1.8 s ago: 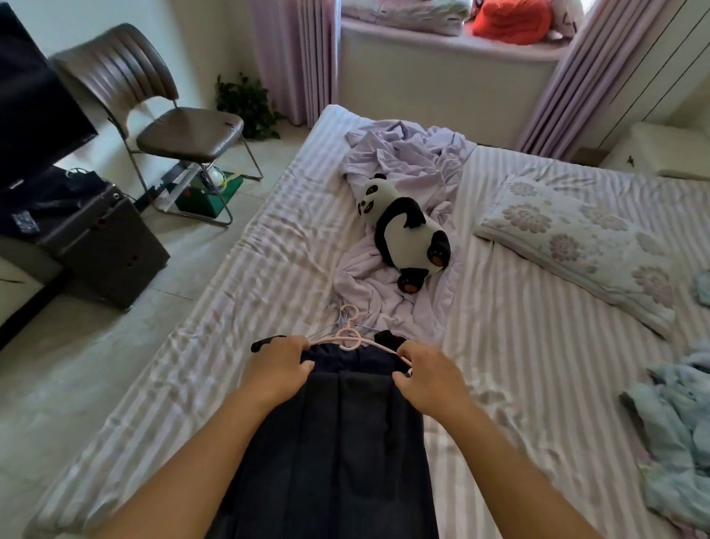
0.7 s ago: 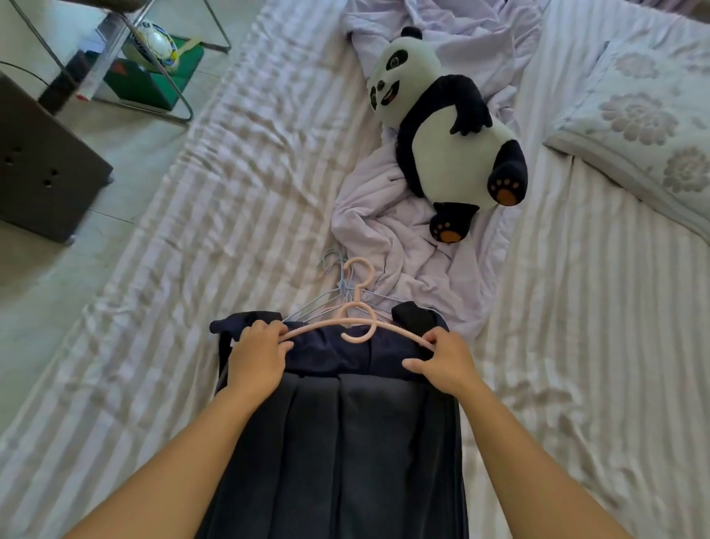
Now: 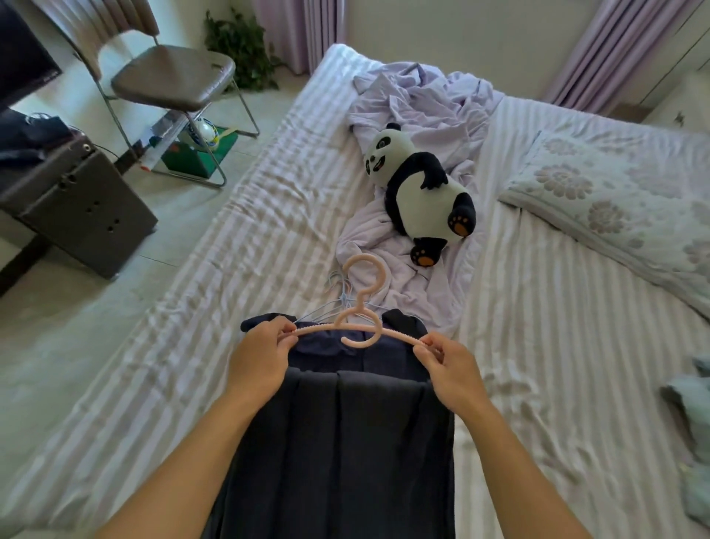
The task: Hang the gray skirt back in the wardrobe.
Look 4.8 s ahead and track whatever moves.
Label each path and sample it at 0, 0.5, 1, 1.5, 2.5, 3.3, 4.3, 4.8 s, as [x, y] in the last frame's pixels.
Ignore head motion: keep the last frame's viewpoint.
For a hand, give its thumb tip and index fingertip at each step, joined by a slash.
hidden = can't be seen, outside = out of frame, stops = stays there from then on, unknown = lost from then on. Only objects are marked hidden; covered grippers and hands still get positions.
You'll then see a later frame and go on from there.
dark gray pleated skirt on a pink hanger: [338, 453] outside hidden hidden hidden hidden hidden hidden
left hand: [291, 332]/[296, 331] [266, 446]/[287, 442] unknown
right hand: [417, 345]/[416, 355] [427, 441]/[421, 459] unknown

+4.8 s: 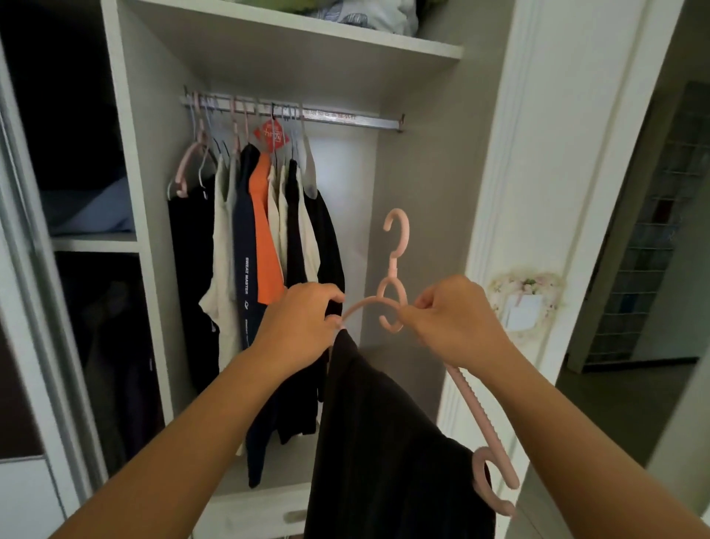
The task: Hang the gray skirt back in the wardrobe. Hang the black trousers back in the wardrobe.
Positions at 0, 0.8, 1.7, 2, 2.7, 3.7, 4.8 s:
dark gray pleated skirt on a pink hanger: [383, 461] [365, 296] [340, 242] [337, 241] [333, 254] [323, 244] hidden
left hand: [341, 310]/[346, 288] [328, 231]/[331, 222] [318, 187]/[326, 183] [313, 196]/[320, 190] [327, 184]/[329, 191] [386, 304]/[386, 297] unknown
right hand: [393, 305]/[414, 330] [361, 204]/[369, 205] [325, 148]/[331, 150] [316, 145]/[321, 143] [325, 153]/[325, 162] [392, 315]/[398, 310] unknown

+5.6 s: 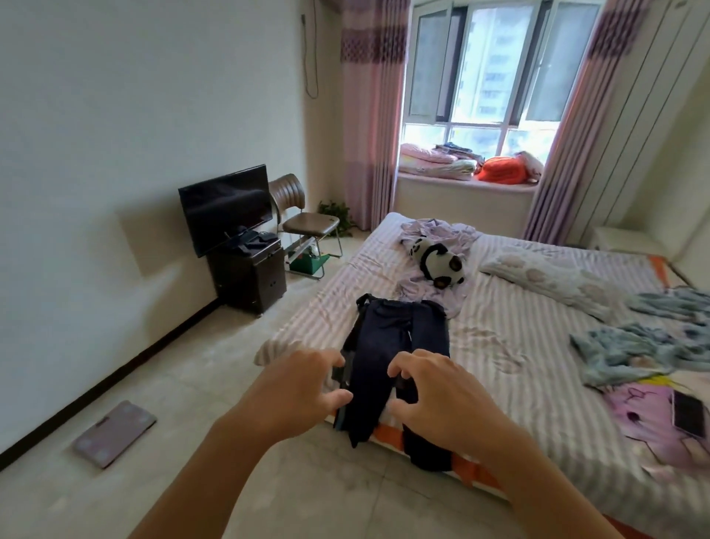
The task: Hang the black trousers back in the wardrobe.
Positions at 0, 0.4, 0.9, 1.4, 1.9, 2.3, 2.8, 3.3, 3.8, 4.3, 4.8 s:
navy-black trousers on a wire hanger: [394, 350] [394, 350] [394, 350] [394, 350] [394, 350] [394, 350] [394, 350] [404, 351] [404, 338] [403, 344] [407, 317]
left hand: [357, 393]/[348, 359] [413, 310]/[403, 291] [420, 262]/[414, 251] [403, 237]/[400, 234] [403, 239]/[400, 236] [396, 255]/[394, 255] [388, 285]/[387, 286] [388, 293]/[387, 293] [387, 280]/[390, 281] [387, 287]/[388, 287] [387, 256]/[392, 256]
right hand: [386, 393]/[382, 364] [438, 306]/[436, 292] [444, 261]/[442, 253] [431, 238]/[429, 235] [433, 247]/[431, 245] [430, 262]/[427, 260] [425, 288]/[423, 288] [424, 302]/[431, 292] [432, 287]/[433, 289] [437, 299]/[437, 300] [439, 262]/[440, 265]

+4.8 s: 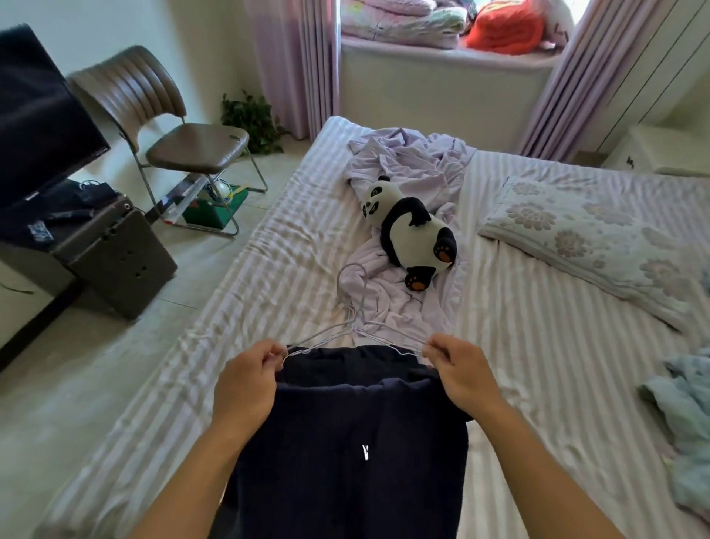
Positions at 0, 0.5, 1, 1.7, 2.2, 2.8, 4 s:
navy-black trousers on a wire hanger: [349, 465] [313, 524] outside hidden hidden hidden hidden
left hand: [277, 353]/[289, 358] [135, 450]/[135, 466] unknown
right hand: [427, 348]/[430, 364] [401, 415]/[393, 421] unknown

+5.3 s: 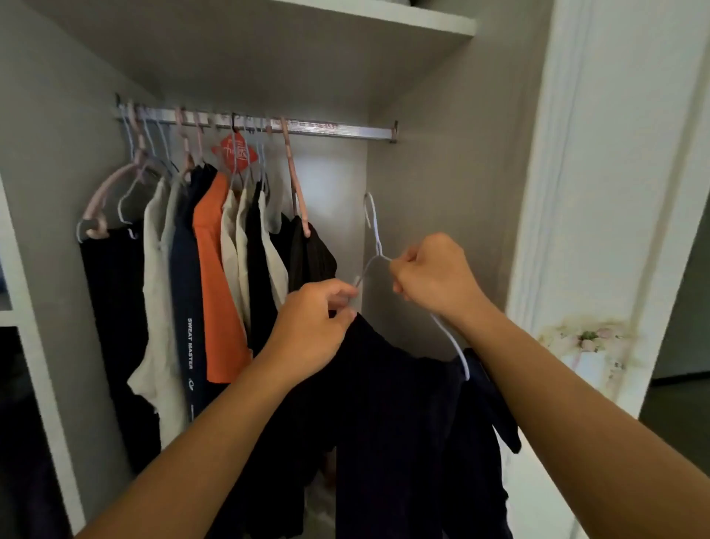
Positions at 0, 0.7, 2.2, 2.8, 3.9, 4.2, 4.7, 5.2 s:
navy-black trousers on a wire hanger: [405, 445] [366, 304] [327, 289] [327, 289] hidden hidden hidden hidden
left hand: [352, 306]/[360, 286] [322, 222]/[329, 222] [318, 219]/[322, 229] [323, 297]/[329, 285] unknown
right hand: [398, 262]/[400, 285] [354, 181]/[365, 183] [328, 193]/[330, 199] [362, 291]/[364, 292] unknown

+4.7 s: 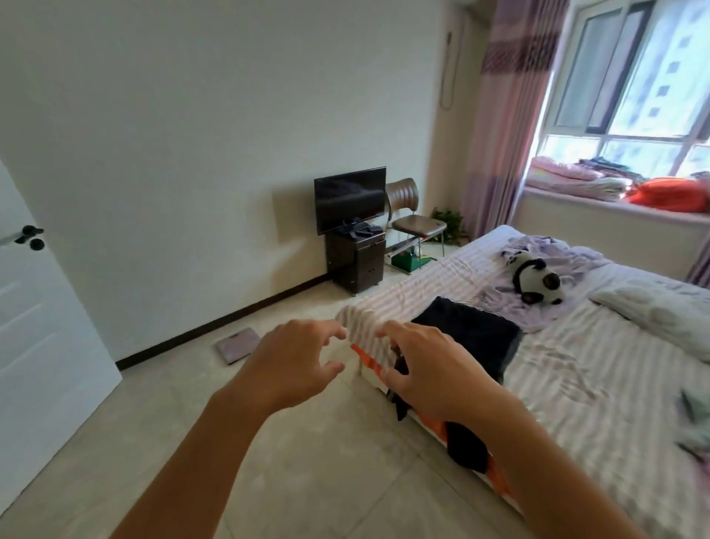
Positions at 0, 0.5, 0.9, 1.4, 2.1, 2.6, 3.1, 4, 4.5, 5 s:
black trousers on a wire hanger: [466, 350] [466, 350] [466, 350] [466, 350] [466, 350] [466, 350] [466, 350] [465, 345] [473, 322] [468, 288]
left hand: [350, 363]/[351, 330] [419, 285]/[425, 267] [459, 268]/[465, 256] [487, 244]/[489, 236] [475, 226]/[479, 224] [477, 246]/[477, 245] [470, 279]/[470, 277] [464, 294]/[462, 294] [469, 274]/[471, 275] [466, 241]/[468, 239]
right hand: [378, 365]/[371, 326] [445, 286]/[445, 264] [481, 268]/[482, 254] [504, 245]/[505, 234] [495, 229]/[495, 227] [509, 251]/[511, 249] [507, 287]/[510, 287] [499, 309]/[505, 309] [506, 283]/[504, 284] [504, 250]/[504, 252]

